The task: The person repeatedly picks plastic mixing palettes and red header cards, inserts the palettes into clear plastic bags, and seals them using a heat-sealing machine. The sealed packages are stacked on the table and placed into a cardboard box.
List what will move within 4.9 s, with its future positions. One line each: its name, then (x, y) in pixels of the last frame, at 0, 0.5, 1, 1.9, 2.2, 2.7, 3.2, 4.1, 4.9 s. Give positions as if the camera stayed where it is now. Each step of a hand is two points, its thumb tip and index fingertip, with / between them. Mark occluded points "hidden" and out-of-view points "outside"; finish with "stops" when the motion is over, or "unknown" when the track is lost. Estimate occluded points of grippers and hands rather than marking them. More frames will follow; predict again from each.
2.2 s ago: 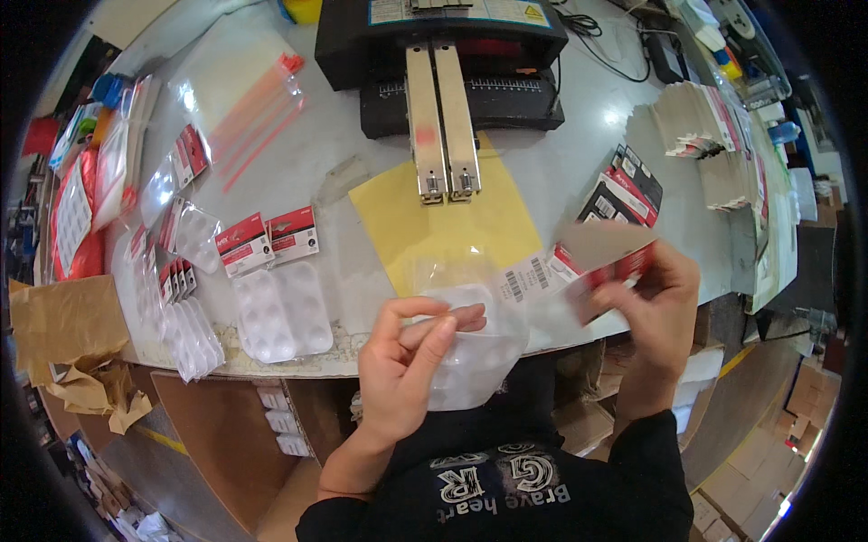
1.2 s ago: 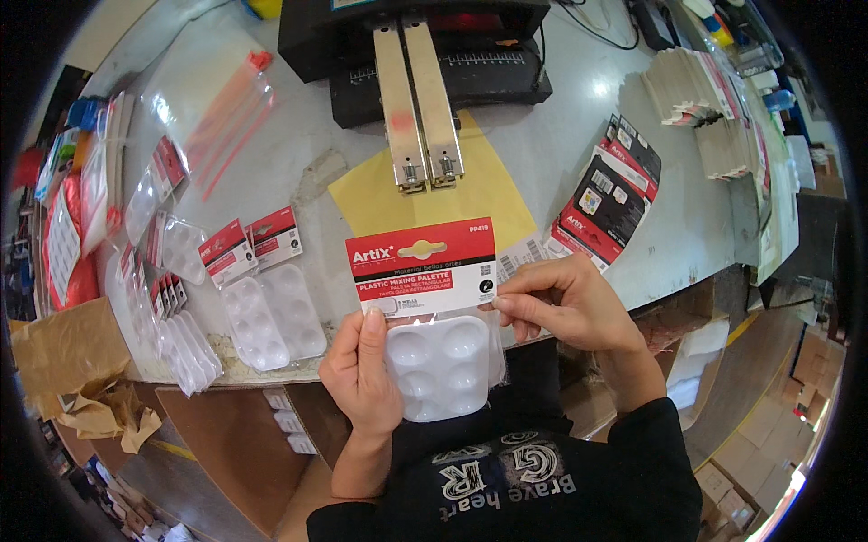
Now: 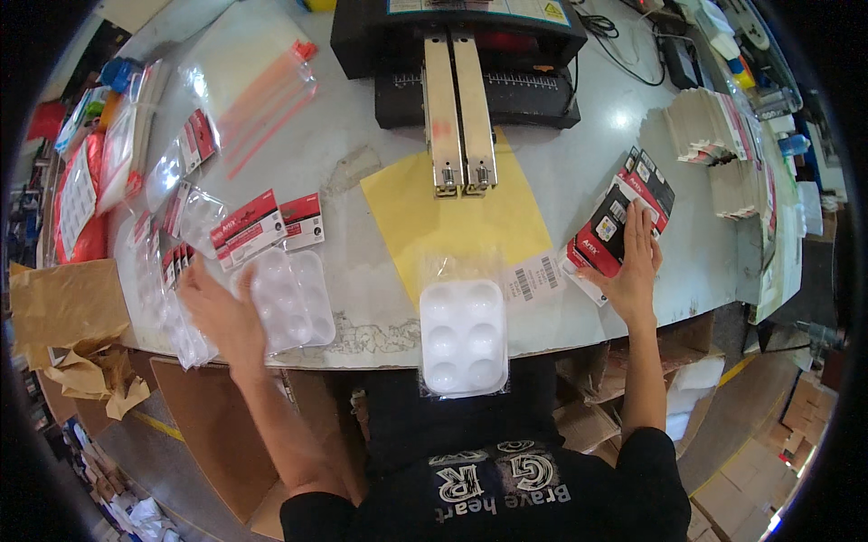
bagged white palette: (464, 335) (464, 340) (482, 372) (452, 372) (454, 369) (456, 368) (460, 373) (453, 318) (287, 289)
red Artix header card: (597, 255) (596, 255) (518, 305) (452, 274) (458, 275) (455, 271) (456, 279) (450, 221) (247, 223)
left hand: (231, 259)/(209, 260) (423, 293)/(423, 292) (464, 328)/(464, 320) (398, 306)/(412, 309) (406, 303)/(414, 301) (405, 302)/(419, 314) (397, 299)/(408, 316) (401, 240)/(407, 252) (236, 247)/(214, 237)
right hand: (589, 259)/(634, 203) (585, 269)/(595, 239) (505, 319)/(512, 292) (519, 304)/(511, 309) (520, 305)/(517, 305) (523, 301)/(514, 303) (518, 300)/(525, 315) (506, 240)/(501, 250) (591, 249)/(626, 208)

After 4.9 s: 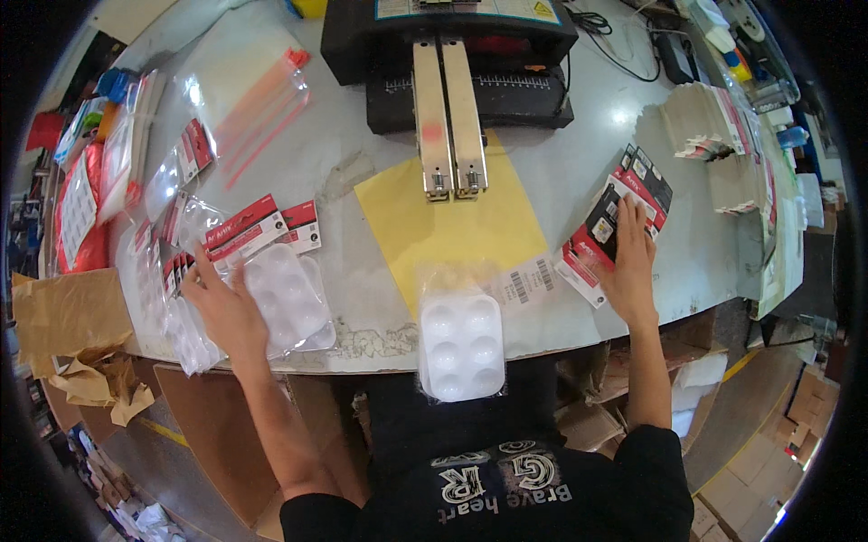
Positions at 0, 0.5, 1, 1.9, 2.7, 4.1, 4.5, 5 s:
bagged white palette: (462, 344) (465, 351) (476, 363) (452, 360) (449, 352) (446, 275) (295, 287) (339, 258)
red Artix header card: (244, 232) (259, 214) stops
red Artix header card: (591, 257) (597, 251) (505, 296) (474, 285) (454, 267) (437, 181) (268, 215) (316, 193)
left hand: (233, 255)/(212, 246) (422, 306)/(415, 309) (458, 328)/(457, 316) (406, 301)/(417, 303) (399, 300)/(405, 291) (394, 211)/(404, 231) (262, 261)/(248, 252) (436, 302)/(417, 300)
right hand: (588, 249)/(623, 207) (570, 271)/(586, 235) (487, 313)/(499, 281) (511, 294)/(520, 278) (511, 300)/(505, 296) (487, 207)/(482, 212) (574, 273)/(629, 211) (562, 281)/(609, 231)

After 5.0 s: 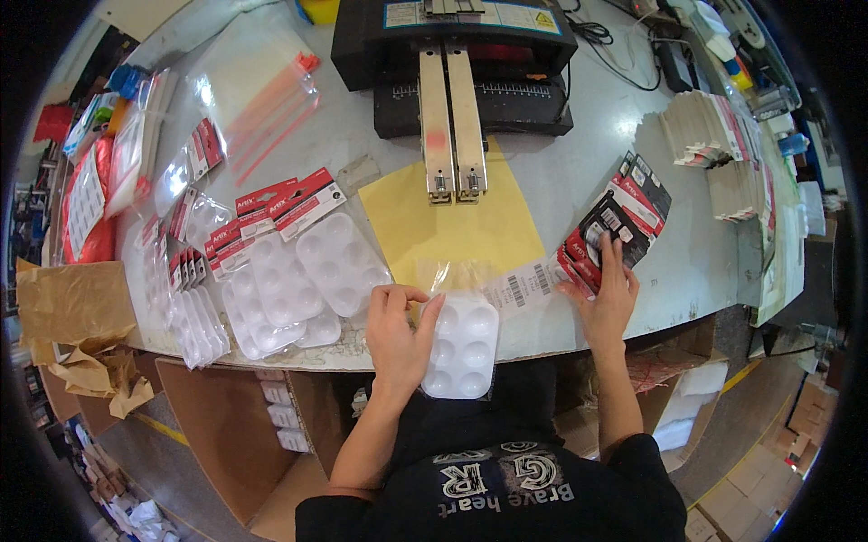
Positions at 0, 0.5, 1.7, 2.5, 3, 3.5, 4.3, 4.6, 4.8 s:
bagged white palette: (460, 346) (460, 356) (446, 348) (448, 272) (281, 274) stops
bagged white palette: hidden hidden hidden (457, 341) (457, 341) (473, 339) (468, 364) (481, 363) (453, 344)
red Artix header card: (591, 255) (506, 286) (449, 265) (441, 186) (277, 201) stops
red Artix header card: hidden hidden hidden hidden (588, 256) (588, 256) (505, 303) (510, 307) (462, 273)
left hand: (436, 302)/(418, 300) (452, 337)/(453, 316) (394, 297)/(411, 298) (400, 216)/(410, 233) (415, 301)/(399, 295) (433, 296)/(421, 293) (457, 330)/(462, 322) (456, 326)/(457, 322) (405, 303)/(411, 299)
right hand: (560, 286)/(607, 236) (492, 318)/(509, 276) (508, 303)/(503, 307) (494, 214)/(488, 220) (563, 286)/(616, 231) (561, 281)/(619, 226) (490, 325)/(501, 291) (504, 320)/(514, 293) (509, 302)/(513, 300)

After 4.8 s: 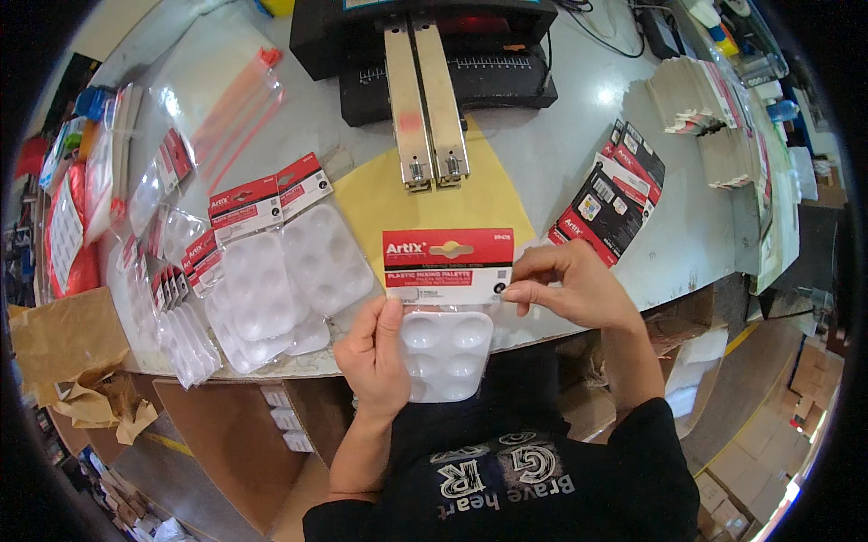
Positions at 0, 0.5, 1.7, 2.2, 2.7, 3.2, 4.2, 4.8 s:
bagged white palette: (445, 355) (441, 352) (283, 301) (320, 276) stops
bagged white palette: hidden hidden (447, 328) (450, 331) (448, 341) (464, 363) (436, 344) (427, 266)
red Artix header card: (449, 266) (438, 257) (253, 224) (300, 200) stops
red Artix header card: hidden hidden (582, 228) (582, 228) (589, 219) (492, 288) (432, 250) (414, 174)
left hand: (391, 302)/(398, 296) (383, 290)/(392, 287) (227, 255)/(211, 254) (410, 288)/(401, 287) (408, 300)/(404, 307) (444, 319)/(453, 313) (379, 280)/(389, 282) (373, 206)/(384, 225)
right hand: (503, 292)/(508, 288) (497, 284)/(498, 292) (554, 249)/(611, 183) (549, 259)/(611, 192) (566, 244)/(598, 203) (482, 313)/(496, 276) (490, 274)/(489, 281) (473, 195)/(469, 206)

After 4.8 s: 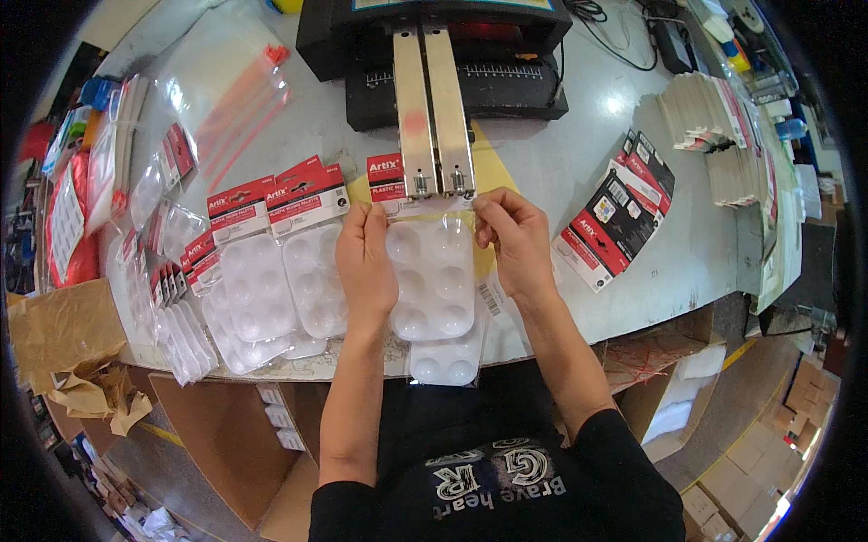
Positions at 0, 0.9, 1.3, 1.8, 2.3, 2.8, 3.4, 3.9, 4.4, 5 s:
bagged white palette: (430, 278) (261, 292) (262, 294) (262, 294) (262, 294) (262, 294) (262, 294) hidden hidden hidden
bagged white palette: (445, 355) (445, 355) (451, 343) (458, 385) (439, 371) (447, 360) (415, 305) (227, 340) hidden hidden
red Artix header card: (420, 183) (256, 223) (253, 218) (253, 218) (253, 218) (253, 218) (253, 218) hidden hidden hidden
red Artix header card: hidden (587, 236) (585, 241) (497, 300) (445, 276) (437, 259) (409, 201) (230, 244) hidden hidden
left hand: (377, 213)/(388, 232) (311, 304)/(294, 265) (433, 295)/(417, 295) (455, 331)/(462, 325) (398, 305)/(408, 300) (387, 284)/(402, 294) (342, 231)/(354, 244) (239, 291)/(177, 278) (224, 259)/(182, 238) (242, 308)/(220, 279)
right hand: (479, 206)/(475, 217) (569, 251)/(625, 191) (568, 263)/(605, 213) (483, 326)/(496, 286) (500, 306)/(502, 297) (496, 282)/(495, 289) (526, 202)/(523, 199) (555, 264)/(579, 207) (279, 252)/(301, 259) (262, 283)/(273, 240)

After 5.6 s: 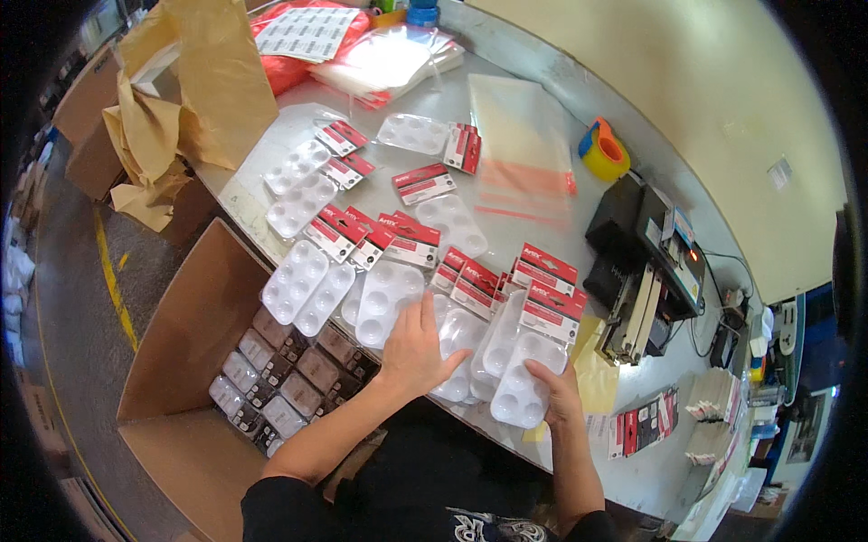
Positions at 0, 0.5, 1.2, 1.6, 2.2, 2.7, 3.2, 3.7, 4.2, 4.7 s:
bunch of packaged palettes: (534, 352) (542, 367) (540, 370) (537, 369) (531, 373) (577, 388) (498, 360) (483, 365) (454, 341) (398, 362)
bunch of packaged palettes: (309, 268) (315, 272) (362, 281) (451, 283) (539, 349) (499, 344) (508, 350) hidden hidden hidden
left hand: (465, 354)/(427, 293) (312, 283)/(285, 250) (358, 295)/(312, 275) (422, 287)/(367, 239) (476, 349)/(440, 300) (469, 348)/(414, 310) (446, 297)/(436, 298) (482, 361)/(466, 314) (420, 337)/(420, 306) (347, 369)/(375, 330)
right hand: (526, 363)/(537, 339) (535, 377)/(547, 354) (532, 379)/(541, 356) (529, 378)/(539, 354) (522, 377)/(536, 350) (559, 403)/(596, 374) (512, 372)/(512, 344) (514, 364)/(503, 346) (490, 345)/(462, 319) (420, 412)/(486, 324)

